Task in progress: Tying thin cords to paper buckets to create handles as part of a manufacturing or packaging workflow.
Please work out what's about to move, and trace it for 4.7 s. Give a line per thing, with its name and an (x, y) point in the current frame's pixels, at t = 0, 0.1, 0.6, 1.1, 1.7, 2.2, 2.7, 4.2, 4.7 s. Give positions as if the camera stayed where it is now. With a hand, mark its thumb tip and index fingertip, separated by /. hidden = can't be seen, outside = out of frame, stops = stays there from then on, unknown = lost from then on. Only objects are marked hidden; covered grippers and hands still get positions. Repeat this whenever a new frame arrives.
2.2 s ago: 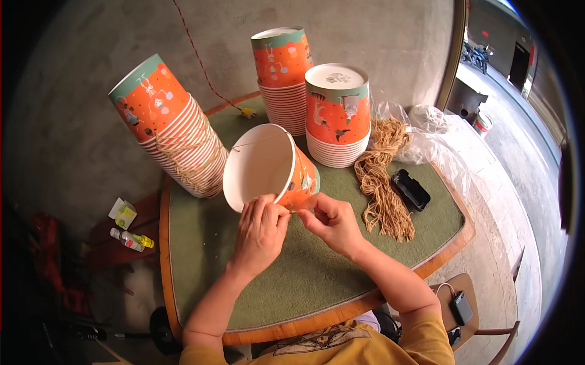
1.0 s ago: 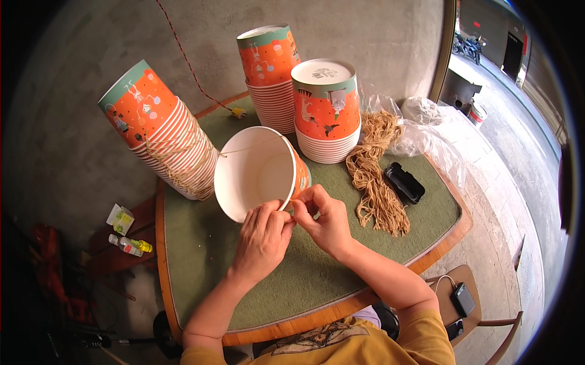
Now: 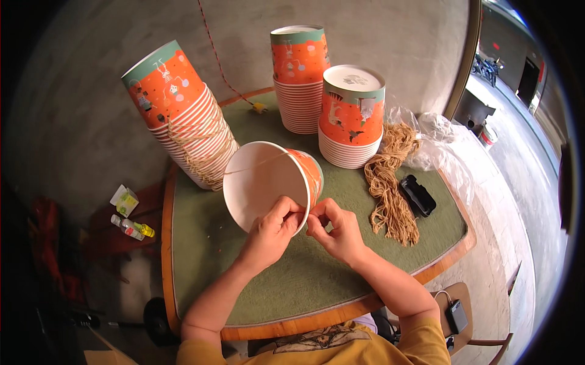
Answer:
orange paper bucket: (272, 185) (272, 186) (268, 197) (262, 199) (265, 197) (263, 198) (267, 197) (275, 186) (277, 186)
thin tan cord: (294, 157) (293, 157) (280, 186) (279, 227) (282, 224) (290, 212) (281, 228) (292, 221) (293, 219)
left hand: (298, 215)/(298, 211) (300, 214)/(297, 212) (310, 224)/(310, 217) (297, 209)/(299, 213) (304, 214)/(303, 210) (303, 210)/(305, 209) (304, 211)/(307, 210) (309, 208)/(306, 204) (312, 214)/(310, 208)
right hand: (308, 218)/(315, 217) (308, 220)/(314, 217) (309, 219)/(318, 217) (310, 208)/(313, 210) (310, 210)/(308, 215) (339, 191)/(327, 182) (330, 211)/(323, 203) (317, 210)/(319, 208) (314, 208)/(314, 207)

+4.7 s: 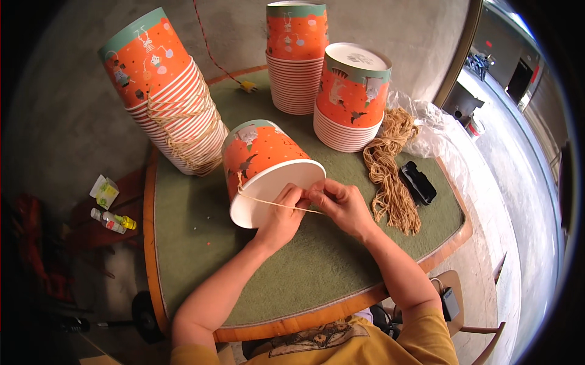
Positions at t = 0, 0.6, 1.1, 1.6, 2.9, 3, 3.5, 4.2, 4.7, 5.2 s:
thin tan cord: (288, 207) (294, 203) (298, 204) (295, 211) (286, 206) (287, 207) (289, 211) (280, 230) (282, 236) (274, 226)
right hand: (312, 195)/(311, 194) (327, 191)/(318, 196) (335, 185)/(327, 186) (324, 190)/(323, 199) (315, 206)/(316, 203) (314, 204)/(315, 204) (320, 200)/(320, 199) (304, 260)/(281, 246) (293, 268)/(274, 262) (320, 207)/(325, 198)

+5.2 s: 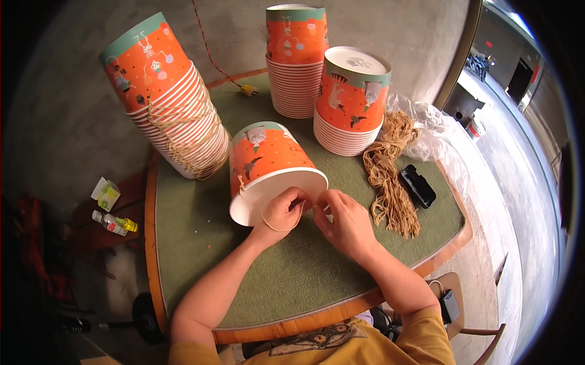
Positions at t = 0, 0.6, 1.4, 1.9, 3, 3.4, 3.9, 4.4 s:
left hand: (307, 203)/(308, 200) (303, 203)/(308, 201) (303, 202)/(306, 203) (304, 209)/(307, 203) (300, 202)/(298, 197) (302, 203)/(295, 198) (301, 207)/(299, 199) (301, 208)/(303, 201)
right hand: (320, 210)/(324, 202) (317, 212)/(321, 205) (314, 215)/(317, 210) (319, 216)/(314, 210) (313, 207)/(313, 191) (313, 207)/(310, 198) (310, 212)/(314, 204) (314, 212)/(319, 205)

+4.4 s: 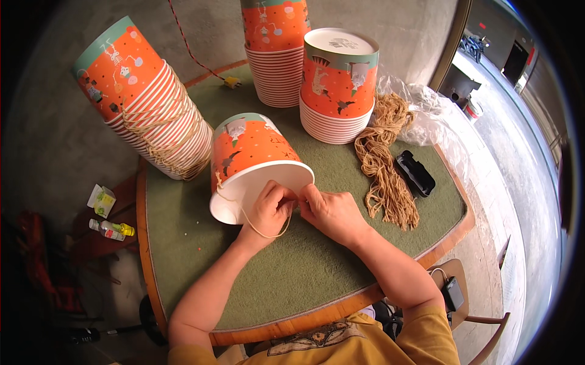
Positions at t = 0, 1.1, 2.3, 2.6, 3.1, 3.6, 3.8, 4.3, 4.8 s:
thin tan cord: (261, 235) (261, 228) (252, 216) (260, 232) (264, 229) (265, 223) (256, 219) (259, 225) (266, 233)
left hand: (291, 202)/(293, 195) (291, 198)/(290, 196) (288, 193)/(289, 195) (292, 203)/(291, 200) (295, 203)/(293, 198) (283, 206)/(281, 204) (281, 198)/(280, 195) (280, 206)/(277, 203) (279, 221)/(277, 214)
right hand: (305, 206)/(309, 199) (306, 206)/(307, 199) (309, 215)/(311, 207) (310, 218)/(310, 210) (305, 218)/(301, 210) (297, 226)/(295, 216) (296, 228)/(293, 219) (294, 223)/(293, 216) (292, 221)/(292, 214)

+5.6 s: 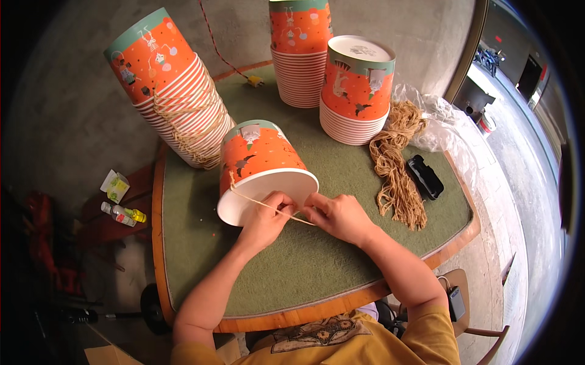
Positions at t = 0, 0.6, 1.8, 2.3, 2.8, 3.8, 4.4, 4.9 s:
thin tan cord: (278, 211) (273, 215) (283, 210) (280, 207) (269, 212) (266, 214) (272, 209) (268, 211)
left hand: (293, 207)/(289, 206) (288, 204)/(287, 206) (286, 208)/(289, 201) (285, 208)/(283, 205) (284, 210)/(278, 209) (283, 209)/(277, 210) (276, 216)/(273, 209) (278, 216)/(276, 210)
right hand: (307, 212)/(310, 204) (295, 215)/(301, 206) (293, 212)/(301, 211) stops

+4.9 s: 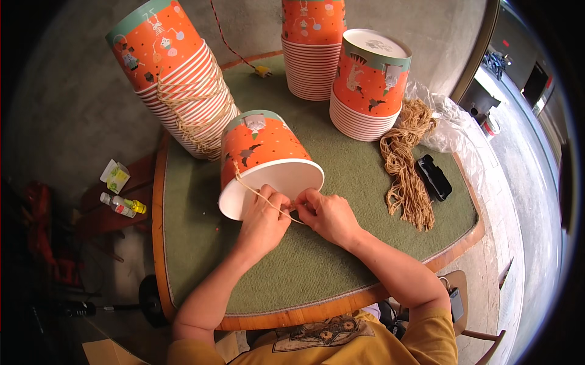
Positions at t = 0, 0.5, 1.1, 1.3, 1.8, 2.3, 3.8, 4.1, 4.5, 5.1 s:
thin tan cord: (274, 206) (280, 203) (276, 210) (276, 210) (278, 217) (274, 215) (267, 216) stops
right hand: (301, 209)/(305, 205) (300, 210)/(304, 205) (304, 219)/(310, 207) (304, 220)/(311, 207) (305, 227)/(311, 221) (303, 218)/(312, 213) (301, 215)/(309, 212) (303, 217)/(311, 215) (302, 221)/(310, 217) (300, 217)/(307, 213)

